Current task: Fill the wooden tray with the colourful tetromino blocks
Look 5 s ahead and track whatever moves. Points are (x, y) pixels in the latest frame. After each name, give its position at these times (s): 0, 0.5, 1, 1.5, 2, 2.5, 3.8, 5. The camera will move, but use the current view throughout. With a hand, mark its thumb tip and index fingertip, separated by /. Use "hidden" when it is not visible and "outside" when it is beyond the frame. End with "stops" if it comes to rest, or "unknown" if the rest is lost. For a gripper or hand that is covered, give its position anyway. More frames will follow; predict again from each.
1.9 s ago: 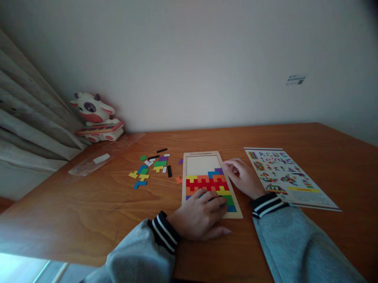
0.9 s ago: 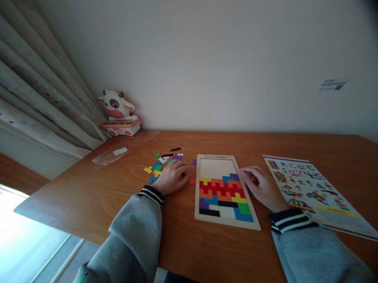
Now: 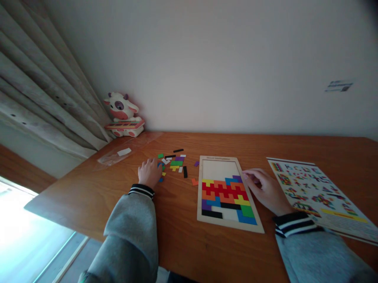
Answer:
blue block: (163, 165) (164, 165) (164, 165) (201, 183) (217, 208) (218, 205) (223, 212) (220, 210)
left hand: (162, 165)/(160, 163) (169, 164)/(166, 162) (168, 166)/(167, 158) (205, 185)/(207, 181) (231, 214)/(234, 210) (216, 221)/(237, 219) (213, 216)/(230, 216) (181, 167)/(184, 161)

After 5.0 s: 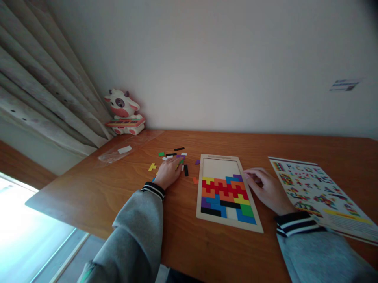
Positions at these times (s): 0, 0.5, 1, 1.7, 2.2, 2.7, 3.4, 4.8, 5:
green rectangular block: (182, 163) (184, 162) (187, 164) (187, 164) (206, 185) (235, 215) (232, 216) stops
left hand: (182, 165)/(185, 160) (188, 163)/(186, 158) (190, 163)/(189, 160) (190, 164)/(190, 162) (225, 206)/(230, 203) (239, 237)/(235, 221) (211, 184)/(218, 176) (209, 188)/(217, 184) (210, 190)/(220, 186)
right hand: (246, 176)/(244, 174) (246, 176)/(244, 174) (246, 176)/(244, 174) (246, 176)/(244, 174) (246, 176)/(243, 174) (247, 175)/(243, 174) (244, 179)/(238, 175) (237, 185)/(229, 180) (234, 188)/(225, 181)

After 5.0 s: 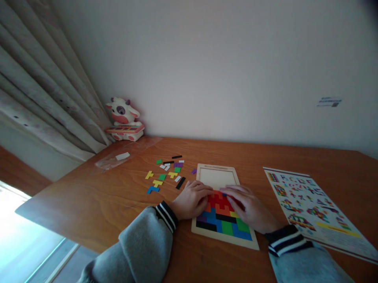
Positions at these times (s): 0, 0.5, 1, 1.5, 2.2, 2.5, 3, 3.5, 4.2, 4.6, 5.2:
wooden puzzle tray: (221, 201) (221, 201) (221, 201) (221, 201) (221, 201) (221, 201) (221, 201) (221, 201) (222, 207) (222, 207) (226, 208)
black bar block: (181, 182) (181, 182) (183, 182) (202, 183) (207, 189) (204, 190) stops
black bar block: (177, 156) (177, 156) (177, 156) (177, 156) (177, 156) (177, 156) (177, 156) (177, 156) (177, 156) (178, 158) (179, 168)
purple block: (178, 165) (178, 165) (178, 165) (178, 165) (178, 165) (178, 165) (178, 165) (178, 165) (181, 166) (182, 166) (175, 174)
left hand: (206, 200)/(215, 196) (183, 179)/(182, 181) (181, 186)/(186, 182) (198, 184)/(204, 184) (203, 191)/(209, 190) (187, 176)/(190, 172) (182, 173)/(183, 168) (180, 173)/(185, 169) (182, 169)/(182, 166) (187, 168)/(184, 161) (194, 184)/(195, 172)
right hand: (230, 198)/(220, 191) (238, 191)/(234, 185) (239, 190)/(236, 185) (239, 189)/(235, 184) (239, 189)/(235, 186) (239, 190)/(235, 186) (239, 190)/(235, 186) (238, 190)/(235, 181) (238, 192)/(235, 189) (238, 192)/(235, 188) (240, 191)/(235, 185)

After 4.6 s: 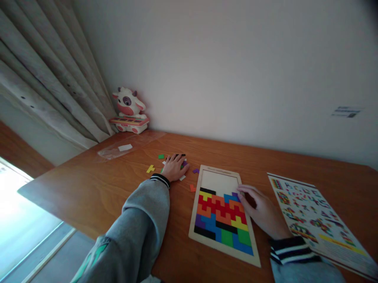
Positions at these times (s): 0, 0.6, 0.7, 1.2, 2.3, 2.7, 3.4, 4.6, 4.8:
wooden puzzle tray: (222, 209) (226, 210) (228, 208) (234, 208) (225, 211) stops
small green block: (161, 156) (161, 156) (161, 156) (161, 156) (179, 171) (171, 176) (175, 176) (177, 172) (181, 180)
black bar block: (181, 155) (181, 165) (181, 168) hidden (185, 177) (182, 180) stops
black bar block: (170, 160) (170, 164) (170, 174) stops
purple block: (184, 164) (177, 171) (175, 173) hidden (176, 182) (179, 191) stops
left hand: (189, 166)/(186, 158) (195, 183)/(198, 171) (202, 189)/(206, 176) (190, 179)/(191, 169) (184, 186)/(190, 175) (179, 178)/(184, 172) (180, 180)/(184, 173) (179, 175)/(178, 168) (184, 177)/(182, 175)
right hand: (240, 196)/(237, 191) (241, 195)/(237, 189) (244, 195)/(239, 189) (249, 195)/(244, 189) (241, 197)/(235, 190) stops

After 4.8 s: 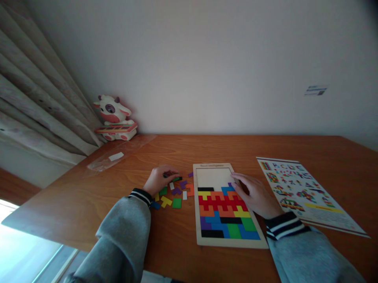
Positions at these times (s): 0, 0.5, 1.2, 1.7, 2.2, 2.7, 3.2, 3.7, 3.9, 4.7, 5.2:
small green block: (177, 178) (204, 182) (215, 186) (217, 186) (216, 186) (216, 186) (216, 185) (216, 183) (217, 187) stops
left hand: (179, 176)/(177, 174) (206, 175)/(204, 175) (210, 196)/(214, 197) (211, 198)/(215, 196) (215, 204)/(220, 197) (215, 203)/(220, 196) (215, 204)/(220, 196) (215, 203)/(220, 195) (215, 203)/(219, 198) stops
right hand: (235, 184)/(230, 177) (209, 181)/(207, 181) (217, 184)/(216, 182) (220, 181)/(218, 182) (222, 182)/(220, 182) (222, 181)/(220, 182) (220, 183)/(219, 182) (219, 182)/(219, 181) (221, 181)/(220, 183) (225, 177)/(225, 182) (223, 182)/(222, 182)

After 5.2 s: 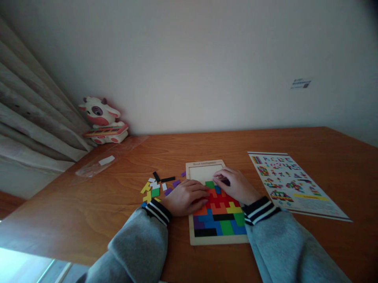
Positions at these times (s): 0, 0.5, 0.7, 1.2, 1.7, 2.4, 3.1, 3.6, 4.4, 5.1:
left hand: (206, 202)/(211, 198) (206, 202)/(211, 198) (206, 202)/(211, 198) (206, 202)/(211, 198) (206, 201)/(212, 198) (207, 202)/(212, 198) (206, 202)/(211, 198) (206, 201)/(212, 198) (208, 202)/(214, 195) (219, 209)/(225, 197)
right hand: (216, 180)/(214, 179) (214, 183)/(217, 181) (214, 182)/(219, 182) (223, 178)/(222, 178) (222, 178)/(223, 178) (220, 185)/(221, 177) (221, 182)/(220, 181) (224, 178)/(222, 178) (224, 180)/(223, 178) (225, 180)/(224, 181)

